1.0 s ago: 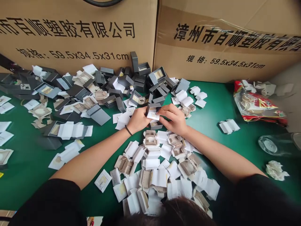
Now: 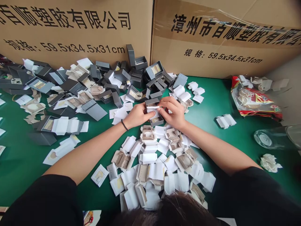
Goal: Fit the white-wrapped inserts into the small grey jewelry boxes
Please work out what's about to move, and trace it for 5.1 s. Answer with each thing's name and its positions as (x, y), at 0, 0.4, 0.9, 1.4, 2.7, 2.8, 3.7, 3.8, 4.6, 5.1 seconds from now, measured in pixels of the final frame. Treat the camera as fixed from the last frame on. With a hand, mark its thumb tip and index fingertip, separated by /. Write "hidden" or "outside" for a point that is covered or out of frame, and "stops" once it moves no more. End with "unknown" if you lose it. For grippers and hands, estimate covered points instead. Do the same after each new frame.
small grey hinged jewelry box: (154, 110) (155, 112) (150, 107) (140, 98) (140, 104) (138, 103) (138, 98) (142, 100) (143, 102) (140, 99)
white folded cardboard insert: (148, 134) (148, 134) (148, 134) (148, 130) (159, 109) (159, 105) (161, 98) (162, 99) (160, 99) (160, 102)
small white card with yellow mark: (153, 109) (154, 109) (170, 114) (169, 113) (169, 113) (169, 113) hidden hidden hidden hidden
left hand: (155, 113)/(153, 111) (157, 113)/(154, 109) (151, 100)/(150, 105) (137, 92)/(141, 99) (139, 92)/(153, 101) (141, 92)/(154, 100) (142, 91)/(155, 101) (143, 92)/(156, 102) (142, 96)/(152, 100) (137, 94)/(149, 97)
right hand: (160, 108)/(158, 108) (160, 108)/(159, 108) (161, 111)/(160, 111) (151, 133)/(145, 129) (161, 107)/(160, 105) (164, 105)/(162, 102) (170, 102)/(165, 97) (170, 102)/(164, 98) (165, 104)/(161, 99) (163, 105)/(159, 100)

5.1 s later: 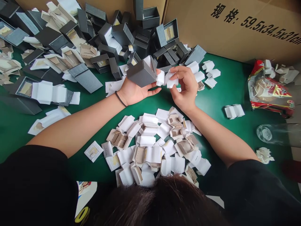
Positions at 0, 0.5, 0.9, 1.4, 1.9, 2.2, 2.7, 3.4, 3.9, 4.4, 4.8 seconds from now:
small grey hinged jewelry box: (142, 72) (135, 70) (136, 71) (146, 78) (145, 79) (145, 78) (145, 81) (148, 83) (150, 83) (152, 85) (148, 82)
white folded cardboard insert: (166, 78) (159, 76) (160, 76) (162, 80) (163, 79) (163, 79) (163, 81) (163, 83) (162, 83) (162, 82) (168, 74)
left hand: (140, 63)/(154, 71) (136, 60)/(148, 64) (141, 61)/(149, 66) (152, 65)/(161, 76) (148, 68)/(155, 73) (147, 69)/(154, 72) (148, 70)/(155, 74) (153, 71)/(158, 77) (155, 73)/(159, 78) (158, 74)/(160, 78) (153, 73)/(153, 74)
right hand: (170, 83)/(167, 76) (163, 86)/(162, 80) (160, 89)/(163, 73) (161, 88)/(162, 74) (163, 88)/(163, 70) (163, 88)/(167, 66) (162, 93)/(164, 70) (158, 95)/(163, 65) (157, 93)/(163, 65) (159, 90)/(160, 73) (165, 82)/(170, 66)

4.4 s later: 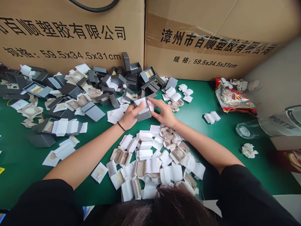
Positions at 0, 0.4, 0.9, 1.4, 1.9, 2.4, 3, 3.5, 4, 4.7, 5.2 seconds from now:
white folded cardboard insert: (151, 105) (154, 100) (148, 107) (146, 108) (148, 106) (147, 108) (147, 110) (146, 112) stops
left hand: (146, 102)/(149, 103) (143, 102)/(143, 102) (144, 105)/(143, 101) (142, 105)/(143, 98) (144, 103)/(143, 101) (145, 109)/(142, 100) (146, 110)/(142, 101) (144, 106)/(141, 100) (147, 107)/(143, 101) (147, 108)/(143, 101) (145, 105)/(142, 101)
right hand: (150, 112)/(148, 100) (153, 106)/(154, 94) (148, 114)/(147, 101) (146, 116)/(144, 104) (148, 113)/(147, 102) (146, 115)/(145, 104) (145, 117)/(146, 106) (146, 116)/(146, 111) (147, 116)/(146, 114) (148, 116)/(146, 114) (149, 117)/(146, 116)

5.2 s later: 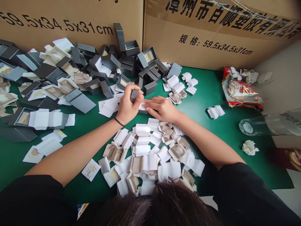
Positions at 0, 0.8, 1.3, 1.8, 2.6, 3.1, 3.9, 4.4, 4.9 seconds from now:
small grey hinged jewelry box: (136, 97) (142, 101) (141, 101) (142, 102) (140, 100) (141, 100) stops
white folded cardboard insert: (143, 106) (149, 107) (149, 106) (150, 109) (149, 108) (149, 109) hidden hidden hidden
left hand: (142, 96)/(139, 91) (148, 107)/(146, 95) (149, 104)/(144, 94) (151, 106)/(145, 94) (149, 102)/(144, 93) (148, 101)/(147, 94) (150, 104)/(149, 96) stops
right hand: (146, 110)/(143, 109) (143, 112)/(145, 102) (147, 108)/(145, 104) (146, 110)/(145, 108) (144, 110)/(143, 107) (143, 112)/(143, 106) (143, 111)/(144, 109) stops

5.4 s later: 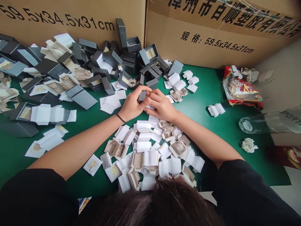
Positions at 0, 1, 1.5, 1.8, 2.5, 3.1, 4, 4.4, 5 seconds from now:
left hand: (151, 100)/(150, 92) (152, 98)/(150, 91) (152, 97)/(150, 91) (152, 97)/(150, 91) (152, 97)/(150, 91) (153, 101)/(152, 92) (152, 101)/(152, 92) (148, 95)/(149, 90) (145, 92)/(145, 89)

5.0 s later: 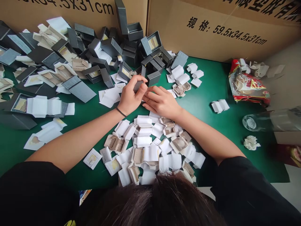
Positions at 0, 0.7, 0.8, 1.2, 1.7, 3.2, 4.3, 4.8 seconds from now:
small grey hinged jewelry box: (139, 88) (140, 91) (145, 97) (148, 96) (151, 86) (149, 92) stops
white folded cardboard insert: (149, 98) (149, 95) (151, 99) (153, 99) (152, 88) hidden hidden hidden
left hand: (146, 85)/(146, 82) (146, 98)/(148, 82) (151, 106)/(152, 87) (153, 108)/(153, 79) (151, 88)/(148, 86) (152, 88)/(146, 87) (153, 88)/(146, 91) (153, 89)/(146, 91)
right hand: (145, 105)/(142, 98) (152, 93)/(148, 84) (150, 94)/(147, 90) (150, 95)/(149, 95) (155, 86)/(154, 86) (151, 93)/(154, 94) (150, 91)/(150, 91) (150, 91)/(150, 92)

